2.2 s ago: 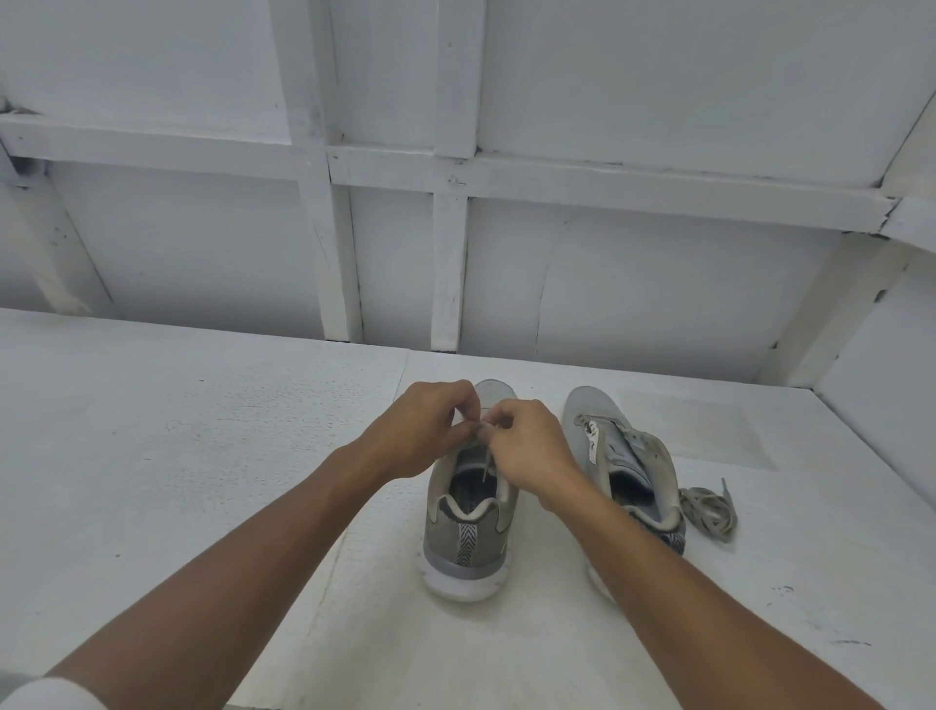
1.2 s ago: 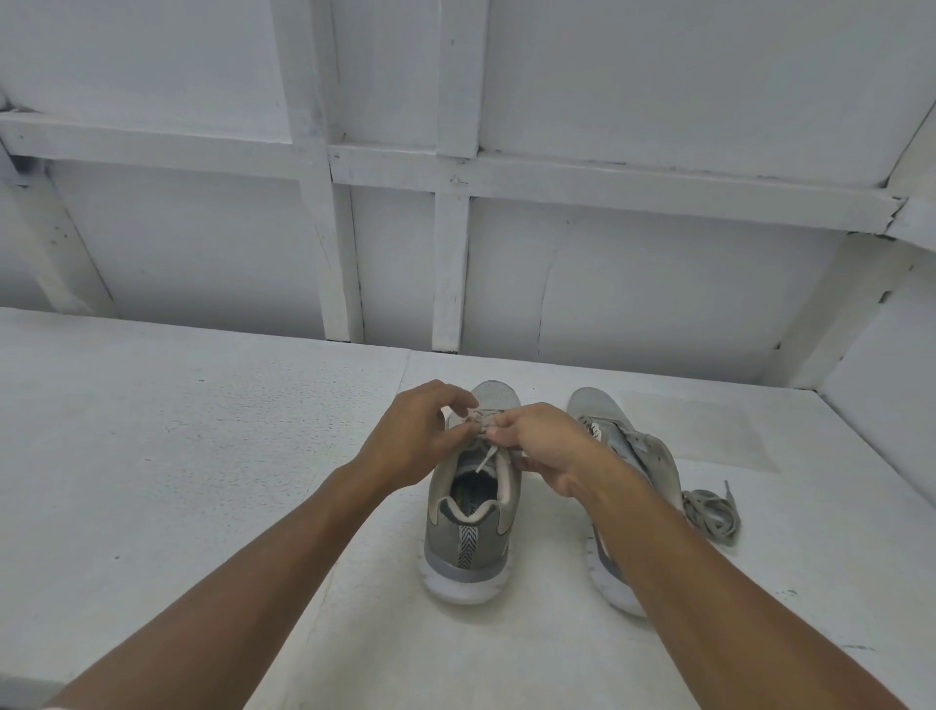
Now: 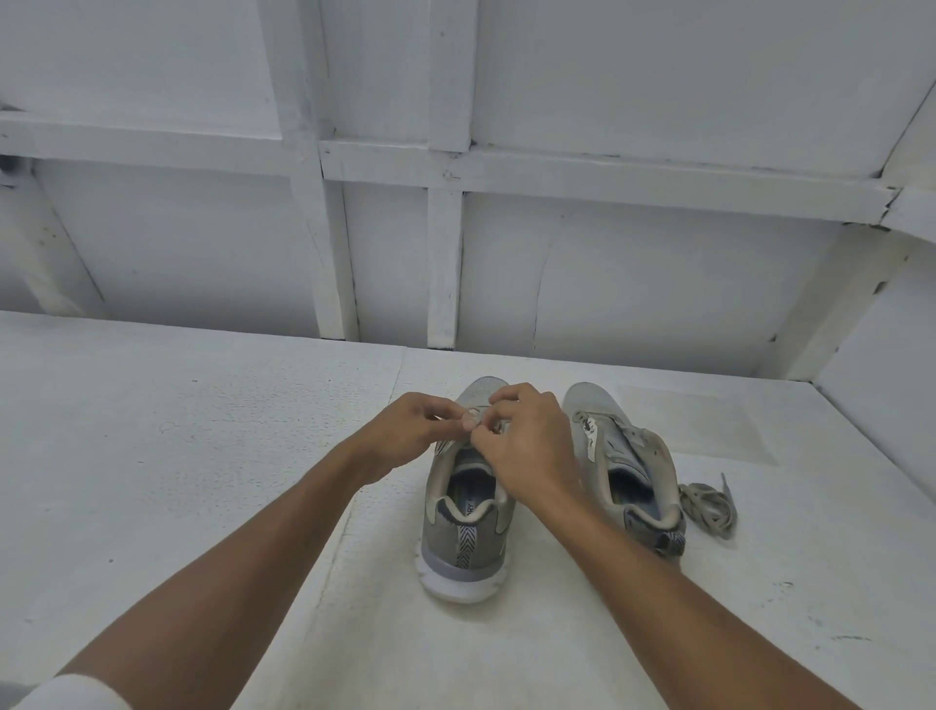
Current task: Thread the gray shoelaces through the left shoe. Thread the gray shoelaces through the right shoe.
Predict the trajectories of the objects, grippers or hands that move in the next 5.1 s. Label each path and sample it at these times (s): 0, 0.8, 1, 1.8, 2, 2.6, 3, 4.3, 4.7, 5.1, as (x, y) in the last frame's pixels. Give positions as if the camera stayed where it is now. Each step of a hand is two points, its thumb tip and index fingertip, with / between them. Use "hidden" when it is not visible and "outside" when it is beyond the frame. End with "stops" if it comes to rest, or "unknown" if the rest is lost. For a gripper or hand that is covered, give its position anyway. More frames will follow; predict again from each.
gray sneaker with white sole: (626, 476) (626, 476) (626, 476) (626, 476) (626, 476) (626, 476) (626, 476) (648, 513) (645, 512) (638, 511)
left hand: (478, 421)/(480, 430) (459, 420)/(453, 424) (455, 420)/(453, 424) (465, 417)/(459, 422) (463, 418)/(459, 426) (452, 428)/(457, 425) (448, 397)/(461, 370) (589, 466)/(596, 460) (596, 458)/(584, 440) (614, 402)/(624, 406)
right hand: (475, 419)/(478, 428) (496, 444)/(504, 453) (494, 446)/(503, 454) (484, 437)/(490, 442) (489, 445)/(497, 453) (492, 447)/(496, 460) (529, 431)/(547, 421) (731, 489)/(743, 501) (730, 491)/(741, 503) (718, 481)/(726, 491)

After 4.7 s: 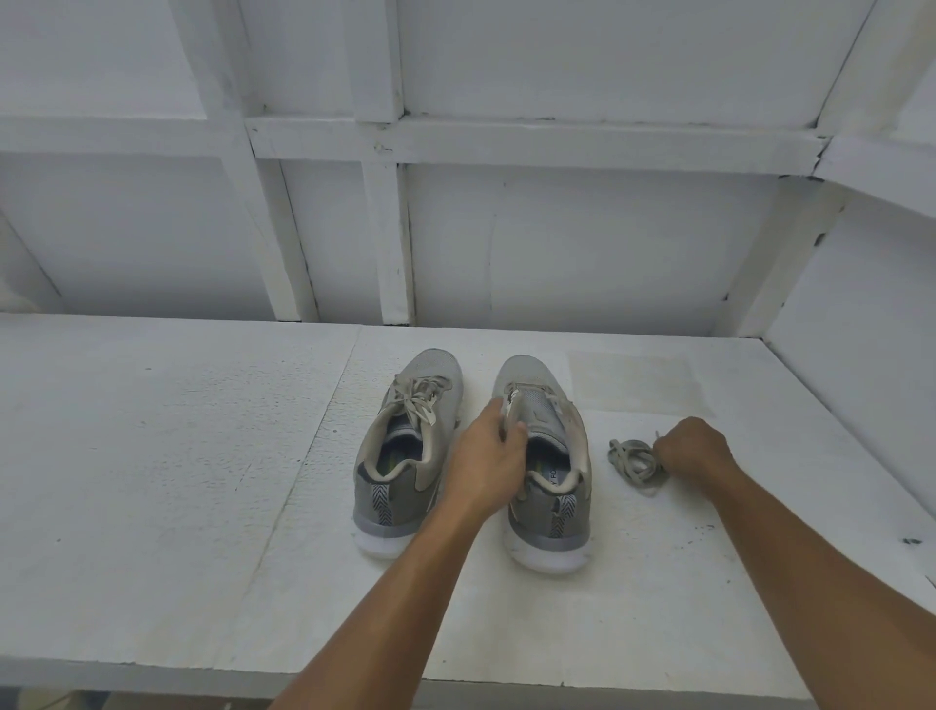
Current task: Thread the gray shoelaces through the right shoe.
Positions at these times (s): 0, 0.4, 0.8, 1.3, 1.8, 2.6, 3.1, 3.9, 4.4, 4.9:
gray shoelace: (636, 463) (636, 463) (633, 461) (622, 453) (614, 452) (603, 432) (603, 439) (607, 447) (517, 387) (526, 389)
left hand: (519, 418)/(515, 402) (541, 364)/(553, 368) (520, 374)/(523, 379) (536, 383)/(532, 376) (537, 384)/(527, 379) (520, 339)/(501, 336) (536, 339)/(522, 349) (500, 388)/(509, 395) (503, 389)/(509, 393) (484, 347)/(492, 352)
right hand: (665, 444)/(672, 455) (653, 436)/(662, 445) (649, 419)/(644, 427) (570, 380)/(564, 382) (562, 387)/(556, 390) (565, 392)/(564, 398) (549, 362)/(546, 369) (532, 388)/(531, 395) (532, 385)/(529, 395) (543, 410)/(553, 411)

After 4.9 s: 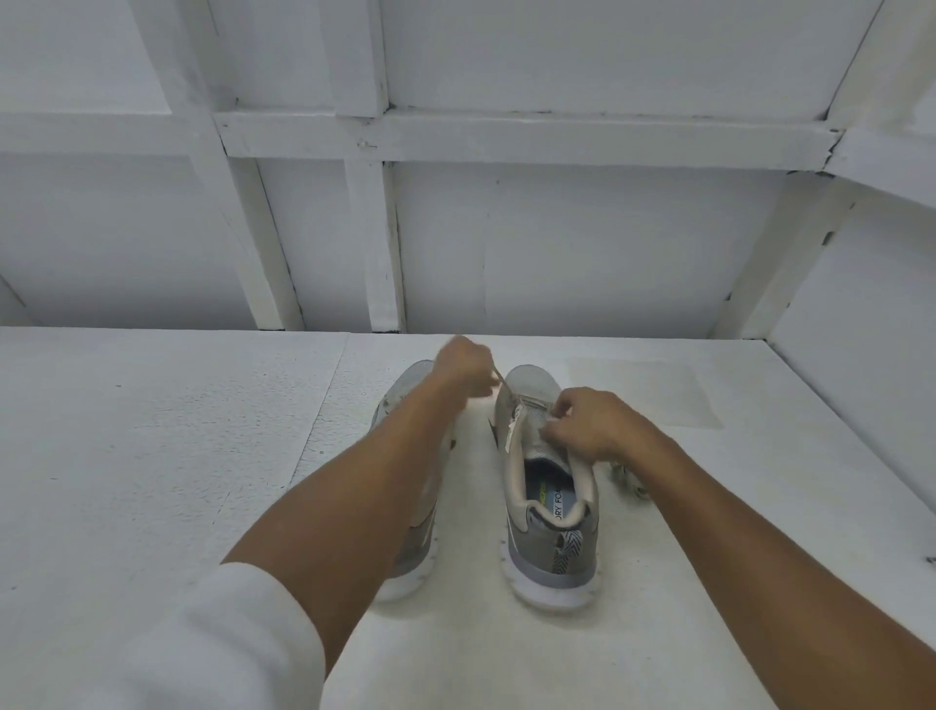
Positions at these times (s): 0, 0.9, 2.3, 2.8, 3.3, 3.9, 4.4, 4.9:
gray shoelace: (526, 405) (520, 396) (584, 425) (571, 421) (591, 436) (542, 408) (498, 373) (517, 402)
left hand: (480, 359)/(488, 363) (446, 292)/(441, 298) (523, 394)/(500, 399) (523, 395)/(501, 399) (496, 390)/(482, 406) (479, 366)/(476, 364) (481, 302)/(468, 310) (500, 376)/(495, 365)
right hand: (545, 428)/(556, 428) (586, 423)/(581, 394) (578, 386)/(571, 388) (543, 399)/(555, 404) (600, 414)/(604, 422) (572, 412)/(581, 425) stops

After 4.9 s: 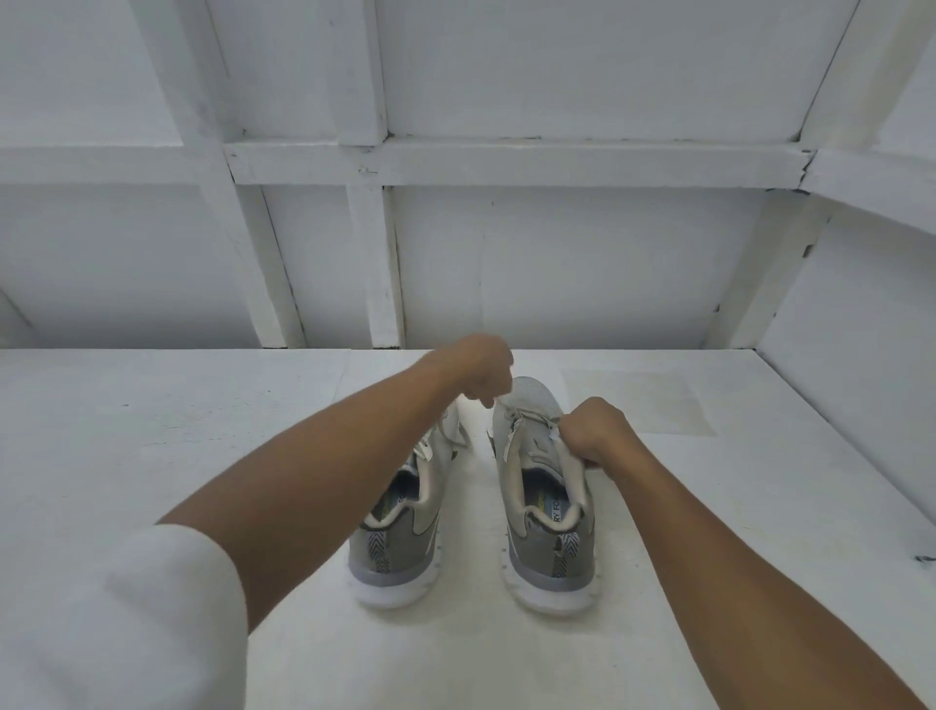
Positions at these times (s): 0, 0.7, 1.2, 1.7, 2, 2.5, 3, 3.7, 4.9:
gray shoelace: (515, 413) (507, 407) (550, 417) (553, 422) (553, 423) (570, 427) (582, 419) (579, 421) (608, 452)
left hand: (498, 387)/(493, 378) (463, 353)/(463, 372) (539, 402)/(541, 399) (541, 414)/(534, 409) (546, 416)/(534, 408) (549, 420)/(541, 407) (525, 416)/(516, 430) (495, 423)/(487, 440) (562, 413)/(567, 410)
right hand: (572, 427)/(577, 436) (568, 425)/(574, 434) (566, 428)/(571, 432) (573, 434)/(556, 436) (575, 435)/(557, 434) (567, 420)/(562, 434) (672, 287)/(672, 285) (669, 285)/(668, 283) (583, 425)/(585, 434)

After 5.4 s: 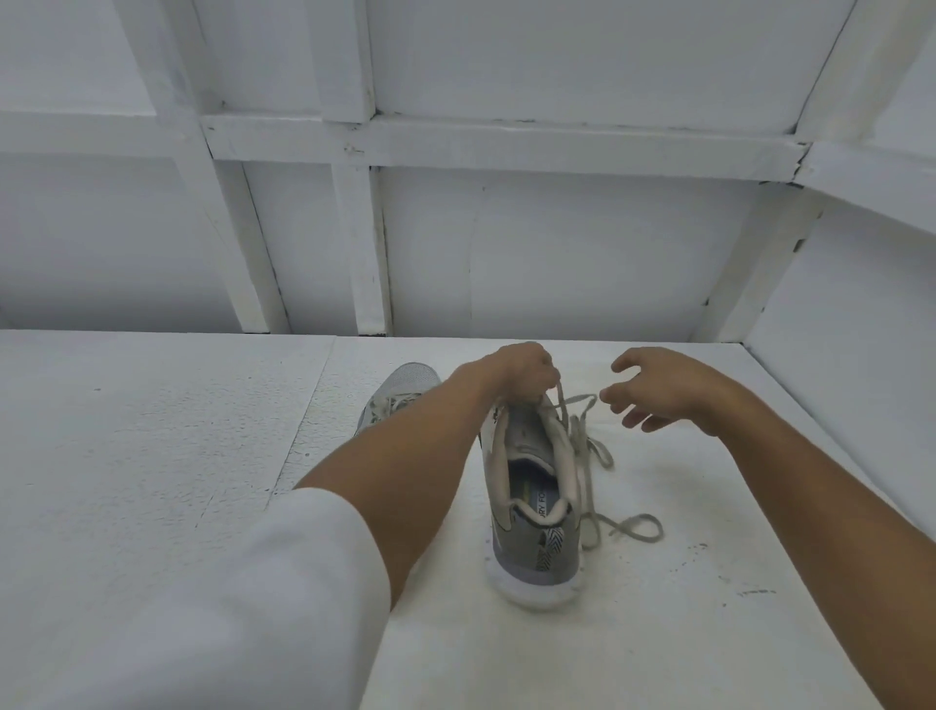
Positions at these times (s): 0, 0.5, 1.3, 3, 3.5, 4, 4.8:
gray shoelace: (589, 461) (575, 409) (645, 422) (591, 488) (589, 426) (511, 404) (509, 402)
left hand: (547, 378)/(547, 391) (601, 284)/(606, 298) (639, 489)/(628, 462) unknown
right hand: (602, 392)/(608, 369) (598, 327)/(591, 346) (640, 227)/(632, 230) (515, 415)/(504, 420) (502, 404)/(500, 406) (541, 412)/(567, 414) (544, 424)/(552, 442)

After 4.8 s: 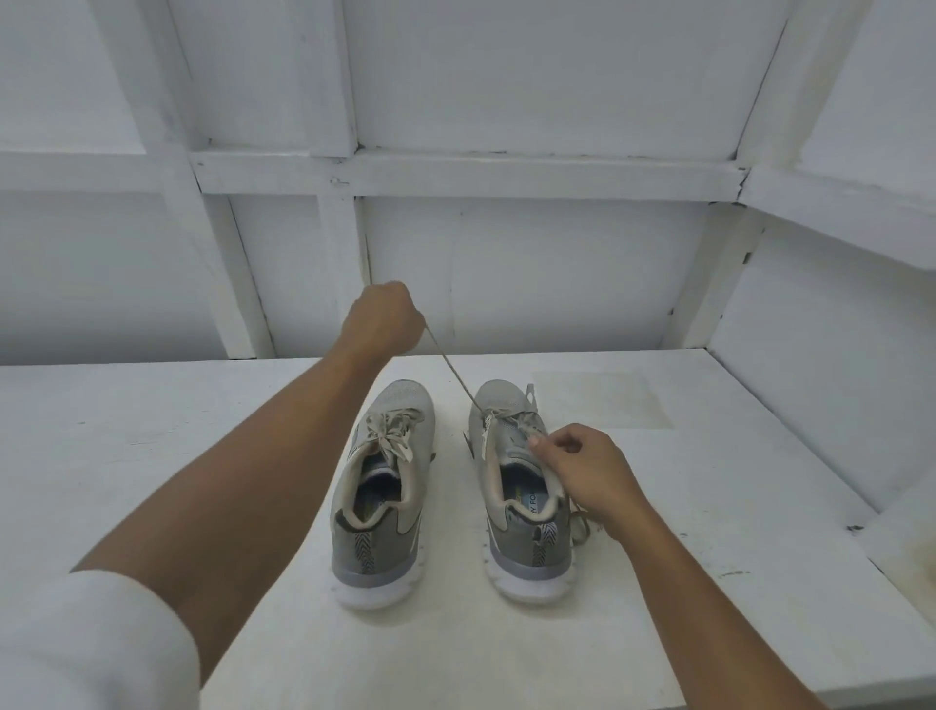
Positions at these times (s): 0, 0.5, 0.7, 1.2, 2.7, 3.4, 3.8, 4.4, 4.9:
gray shoelace: (497, 411) (535, 420) (576, 473) (587, 486) (494, 414) (537, 427) (536, 427) (539, 427) (580, 462)
left hand: (397, 314)/(394, 317) (462, 417)/(461, 411) (462, 413)/(459, 407) (466, 412)/(463, 403) (487, 304)/(502, 321) (506, 406)/(512, 410) (508, 415)/(511, 415) (516, 414)/(510, 407) (521, 412)/(508, 396)
right hand: (532, 429)/(540, 447) (538, 423)/(536, 428) (562, 447)/(557, 453) (558, 432)/(557, 422) (531, 422)/(541, 439) (550, 436)/(543, 435) (550, 443)/(540, 437) (550, 442)/(543, 438) (554, 408)/(547, 412)

